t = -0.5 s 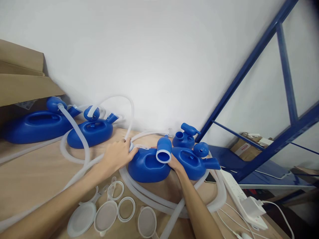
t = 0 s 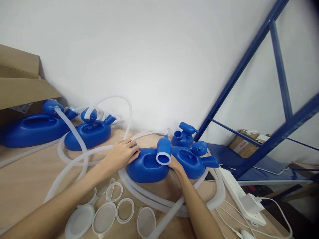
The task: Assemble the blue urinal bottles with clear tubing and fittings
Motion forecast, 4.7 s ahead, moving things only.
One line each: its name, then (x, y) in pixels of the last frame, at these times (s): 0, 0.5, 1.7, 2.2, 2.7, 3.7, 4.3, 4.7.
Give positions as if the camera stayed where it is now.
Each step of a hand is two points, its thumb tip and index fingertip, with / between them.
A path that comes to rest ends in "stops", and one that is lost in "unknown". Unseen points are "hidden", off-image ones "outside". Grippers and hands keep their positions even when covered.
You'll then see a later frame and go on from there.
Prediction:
blue urinal funnel cup with handle: (164, 151) (164, 151) (160, 151) (156, 149) (139, 143) (131, 147) (124, 129) (119, 131)
long clear corrugated tube: (169, 216) (169, 216) (166, 222) (166, 222) (166, 222) outside outside outside
blue urinal bottle: (148, 167) (147, 167) (149, 169) (153, 173) (146, 166) stops
left hand: (139, 151)/(136, 153) (139, 148)/(136, 151) (141, 167)/(151, 144) (153, 167)/(154, 147) (142, 145)/(135, 132) (137, 141)/(131, 138) (109, 112)/(128, 125) unknown
right hand: (155, 157)/(154, 148) (155, 157)/(153, 148) (154, 159)/(152, 144) (150, 164)/(155, 135) (161, 164)/(157, 148) (261, 169)/(254, 171) (219, 130)/(208, 125) (197, 133)/(190, 135)

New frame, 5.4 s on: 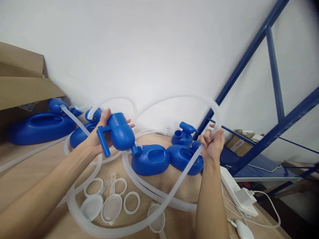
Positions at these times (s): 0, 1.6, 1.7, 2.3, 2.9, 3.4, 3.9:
blue urinal funnel cup with handle: (121, 132) (125, 129) (132, 121) (136, 133) (138, 137) (144, 141) (144, 141)
long clear corrugated tube: (145, 224) (141, 223) (142, 222) (146, 218) (144, 214) (149, 211) (154, 205)
left hand: (113, 109)/(125, 118) (112, 114)/(123, 110) (118, 116)/(119, 109) (128, 144)/(122, 125) (131, 148)/(129, 131) (134, 150)/(135, 141) (133, 150)/(146, 143)
right hand: (222, 128)/(208, 126) (160, 130)/(159, 126) (162, 131)/(161, 128) (174, 126)/(176, 127) (169, 127)/(171, 126) (177, 122)/(173, 128) (181, 125)/(173, 129)

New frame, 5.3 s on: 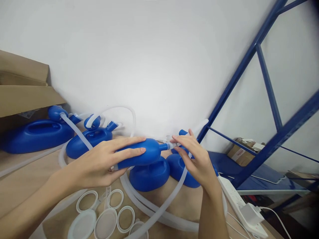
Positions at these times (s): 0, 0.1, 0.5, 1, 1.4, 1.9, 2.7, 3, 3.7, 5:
blue urinal funnel cup with handle: (141, 153) (141, 153) (139, 155) (136, 157) (144, 164) (150, 174) (147, 171) (150, 164) (145, 162) (140, 159)
long clear corrugated tube: (151, 222) (150, 222) (157, 218) (162, 211) (167, 205) (177, 187) (163, 198) (163, 202) (153, 220) (151, 226)
left hand: (128, 160)/(146, 153) (127, 160)/(146, 152) (126, 161)/(144, 151) (122, 160)/(144, 158) (129, 170)/(149, 167) (149, 184)/(148, 155) (140, 181)/(153, 160) (136, 168)/(154, 164) (134, 168)/(151, 155) (139, 170)/(147, 148)
right hand: (178, 146)/(168, 139) (180, 147)/(167, 140) (177, 146)/(166, 139) (165, 157)/(167, 150) (173, 146)/(171, 164) (175, 149)/(171, 164) (180, 150)/(182, 168) (180, 143)/(183, 167) (181, 164)/(176, 156) (170, 153)/(162, 145)

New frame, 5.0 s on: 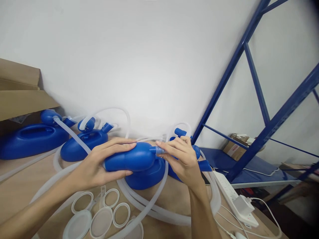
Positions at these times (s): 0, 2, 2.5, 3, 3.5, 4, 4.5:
blue urinal funnel cup with handle: (131, 157) (158, 147) (160, 144) (165, 146) (140, 151) (142, 169) (144, 175)
long clear corrugated tube: (140, 218) (121, 225) (123, 225) (124, 218) (119, 226) (118, 226) (117, 228)
clear round lid with strap: (101, 222) (101, 222) (103, 203) (105, 182) (107, 160) (114, 176) (121, 191)
left hand: (131, 168)/(137, 146) (107, 201)/(118, 192) (112, 220)/(115, 217) unknown
right hand: (159, 150)/(152, 143) (176, 142)/(174, 137) (179, 138)/(177, 133) (188, 136)/(183, 135) (170, 139)/(163, 140) (142, 184)/(141, 154) (146, 170)/(138, 163)

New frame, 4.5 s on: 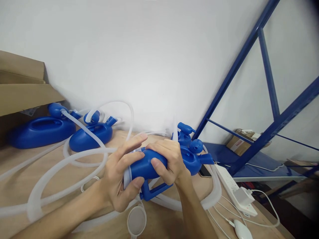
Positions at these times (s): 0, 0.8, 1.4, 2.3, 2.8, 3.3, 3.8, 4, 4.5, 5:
blue urinal funnel cup with handle: (149, 164) (152, 157) (150, 152) (141, 136) (143, 134) (141, 132) (140, 130) (140, 131) (139, 133) (134, 135)
long clear corrugated tube: (125, 208) (128, 210) (127, 211) (132, 213) (133, 212) (132, 213) (130, 213) stops
clear round lid with strap: (127, 178) (136, 160) (133, 155) (124, 144) (126, 143) (125, 143) (126, 144) (126, 145) (125, 147) (121, 148)
left hand: (141, 176)/(148, 154) (145, 167)/(155, 150) (138, 163)/(149, 142) (148, 154)/(139, 131) (140, 148)/(140, 134) (139, 147)/(140, 135) (138, 145)/(140, 137) (139, 145)/(139, 137) (138, 145)/(138, 137) (131, 141)/(130, 137)
right hand: (150, 160)/(143, 153) (157, 145)/(148, 142) (154, 142)/(145, 142) (147, 154)/(147, 150) (144, 155)/(150, 151) (147, 152)/(147, 150) (144, 148)/(145, 149) (146, 151)/(144, 149) (148, 151)/(144, 148) (139, 152)/(136, 152)

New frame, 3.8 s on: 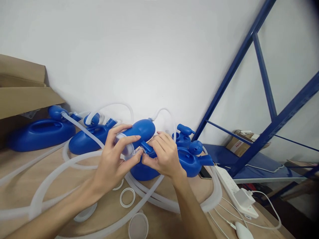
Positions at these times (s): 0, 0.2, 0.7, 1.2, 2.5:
blue urinal funnel cup with handle: (140, 131) (140, 132) (139, 134) (134, 136) (149, 148)
long clear corrugated tube: (130, 214) (131, 215) (132, 216) (131, 217) (139, 214)
clear round lid with strap: (126, 145) (126, 146) (125, 148) (121, 149) (142, 157)
left hand: (138, 146)/(139, 138) (138, 146)/(138, 138) (137, 146)/(137, 138) (131, 142)/(129, 138) (137, 162)/(153, 161)
right hand: (144, 149)/(145, 151) (145, 152)/(144, 150) (147, 152)/(144, 149) (139, 153)/(136, 153) (155, 152)/(153, 149)

